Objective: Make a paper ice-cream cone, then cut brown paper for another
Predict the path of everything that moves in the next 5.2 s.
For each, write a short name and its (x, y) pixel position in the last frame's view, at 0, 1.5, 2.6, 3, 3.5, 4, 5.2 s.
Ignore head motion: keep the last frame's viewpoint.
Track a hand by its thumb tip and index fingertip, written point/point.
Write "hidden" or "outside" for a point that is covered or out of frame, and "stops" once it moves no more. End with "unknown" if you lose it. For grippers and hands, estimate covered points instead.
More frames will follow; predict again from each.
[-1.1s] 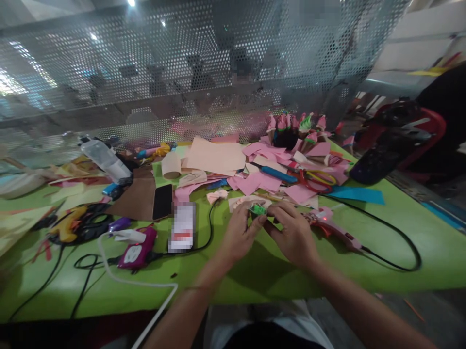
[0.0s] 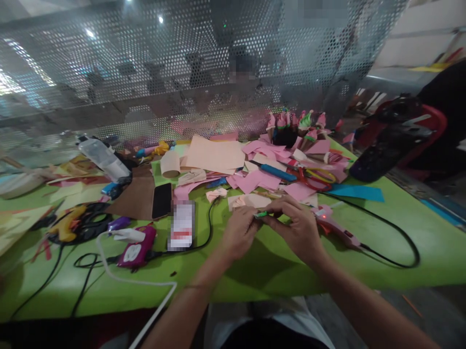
small clear bag of green beads: (261, 214) (264, 214) (262, 211) (260, 212) (252, 217) (238, 205) (210, 190)
small green bead: hidden hidden hidden hidden (268, 213) (280, 202) (264, 195)
left hand: (259, 218)/(261, 226) (261, 212)/(258, 224) (257, 210)/(258, 220) (261, 213)/(264, 212) (261, 217)/(264, 215) (243, 203)/(245, 203) (269, 196)/(264, 189)
right hand: (263, 214)/(263, 215) (266, 214)/(264, 216) (264, 211)/(264, 208) (266, 212)/(266, 211) (269, 206)/(268, 206) (282, 200)/(280, 193) (261, 188)/(263, 195)

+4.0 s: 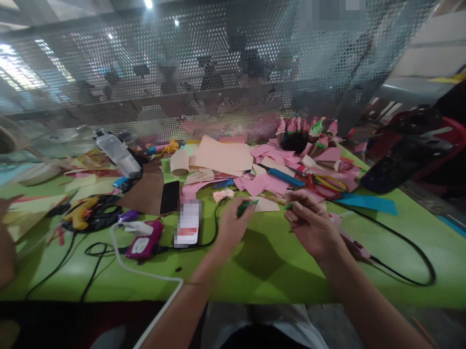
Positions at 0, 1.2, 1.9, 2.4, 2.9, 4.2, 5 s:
small clear bag of green beads: (245, 207) (218, 190) stops
small green bead: (290, 206) (274, 198) hidden hidden hidden hidden (273, 196)
left hand: (251, 205)/(253, 205) (279, 199)/(274, 192) (255, 193)/(254, 206) (260, 197)/(266, 203) (261, 196)/(261, 204) (235, 181)/(245, 189) (236, 185)/(244, 190)
right hand: (292, 204)/(290, 197) (271, 191)/(272, 198) (262, 200)/(258, 195) (261, 202)/(257, 198) (263, 202)/(256, 200) (271, 191)/(269, 200) (266, 200)/(267, 194)

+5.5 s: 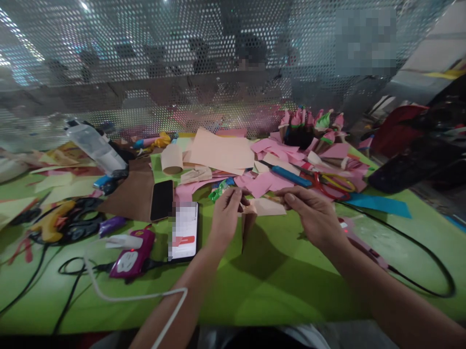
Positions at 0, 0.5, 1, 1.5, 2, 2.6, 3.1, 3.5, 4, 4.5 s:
paper ice-cream cone with peach swirl: (248, 217) (248, 217) (248, 217) (248, 217) (250, 212) (247, 201) (244, 198) (239, 186) (252, 193) (254, 198)
small peach paper rectangle: (269, 207) (269, 207) (269, 207) (269, 207) (269, 207) (271, 206) (260, 212) (250, 213) (256, 214) (256, 214)
left hand: (241, 189)/(250, 195) (240, 190)/(251, 195) (241, 190)/(250, 195) (247, 197)/(246, 196) (254, 219)/(247, 203) (253, 208)/(252, 198) (253, 202)/(246, 191) (246, 194)/(238, 179) (262, 209)/(251, 190) (270, 211)/(261, 198)
right hand: (282, 196)/(275, 195) (280, 198)/(283, 204) (285, 194)/(280, 201) (282, 198)/(283, 197) (280, 200)/(281, 195) (271, 203)/(269, 207) (268, 222)/(265, 229) (269, 222)/(265, 226) (272, 206)/(269, 199) (282, 198)/(279, 197)

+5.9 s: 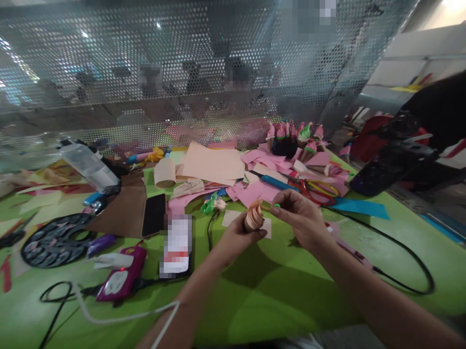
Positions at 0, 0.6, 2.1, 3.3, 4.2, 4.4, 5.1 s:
paper ice-cream cone with peach swirl: (253, 218) (254, 218) (254, 219) (261, 225) (260, 224) (260, 224) (258, 228)
left hand: (270, 233)/(262, 214) (270, 232)/(262, 216) (272, 234)/(263, 212) (276, 239)/(269, 221) (275, 237)/(269, 217) (275, 237)/(269, 218) (266, 256)/(267, 231)
right hand: (270, 207)/(276, 204) (271, 206)/(269, 199) (276, 201)/(274, 193) (272, 206)/(273, 199) (270, 208)/(271, 201) (271, 208)/(271, 203) (278, 209)/(267, 203)

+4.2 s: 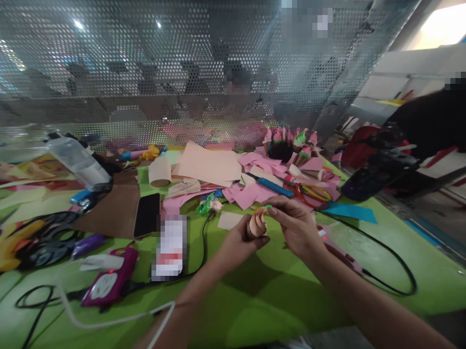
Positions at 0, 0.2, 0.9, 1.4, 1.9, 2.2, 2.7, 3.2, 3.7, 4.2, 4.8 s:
paper ice-cream cone with peach swirl: (256, 226) (256, 226) (254, 230) (251, 235) (252, 225) (255, 225) (256, 224) (255, 224) (252, 217) stops
small green bead: (269, 207) (269, 208) (271, 211) (270, 216) (270, 207) (270, 207) (274, 207) (273, 207) (261, 200) stops
left hand: (271, 239)/(265, 220) (271, 239)/(265, 221) (262, 258)/(263, 233) (259, 262)/(257, 240) (266, 245)/(257, 216) (268, 241)/(259, 220) (263, 236)/(259, 222) (260, 231)/(256, 221) (255, 226)/(253, 214) (254, 225)/(253, 214) (249, 226)/(252, 211)
right hand: (267, 210)/(268, 204) (267, 210)/(268, 206) (275, 211)/(264, 205) (271, 216)/(265, 213) (275, 206)/(267, 201) (269, 209)/(265, 203) (267, 209)/(268, 211) (267, 209)/(265, 211) (263, 216)/(265, 213) (262, 219)/(262, 222) (263, 220)/(264, 223)

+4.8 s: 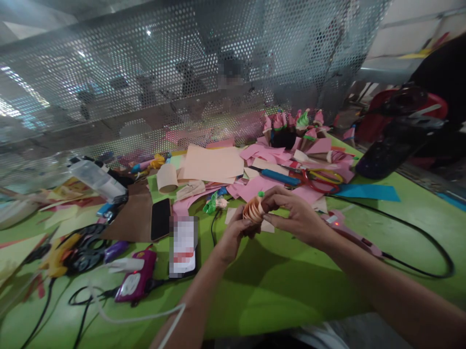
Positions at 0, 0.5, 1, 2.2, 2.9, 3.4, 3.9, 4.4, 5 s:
paper ice-cream cone with peach swirl: (253, 211) (253, 211) (251, 210) (252, 206) (247, 205) stops
small green bead: (261, 194) (260, 194) (257, 191) (256, 188) (247, 186) stops
right hand: (264, 214)/(265, 217) (263, 214)/(266, 217) (265, 209)/(265, 207) (262, 212)/(261, 216) (262, 213)/(252, 213) (261, 213)/(251, 212) (261, 214)/(251, 212) (261, 214)/(251, 212) (260, 216)/(251, 216)

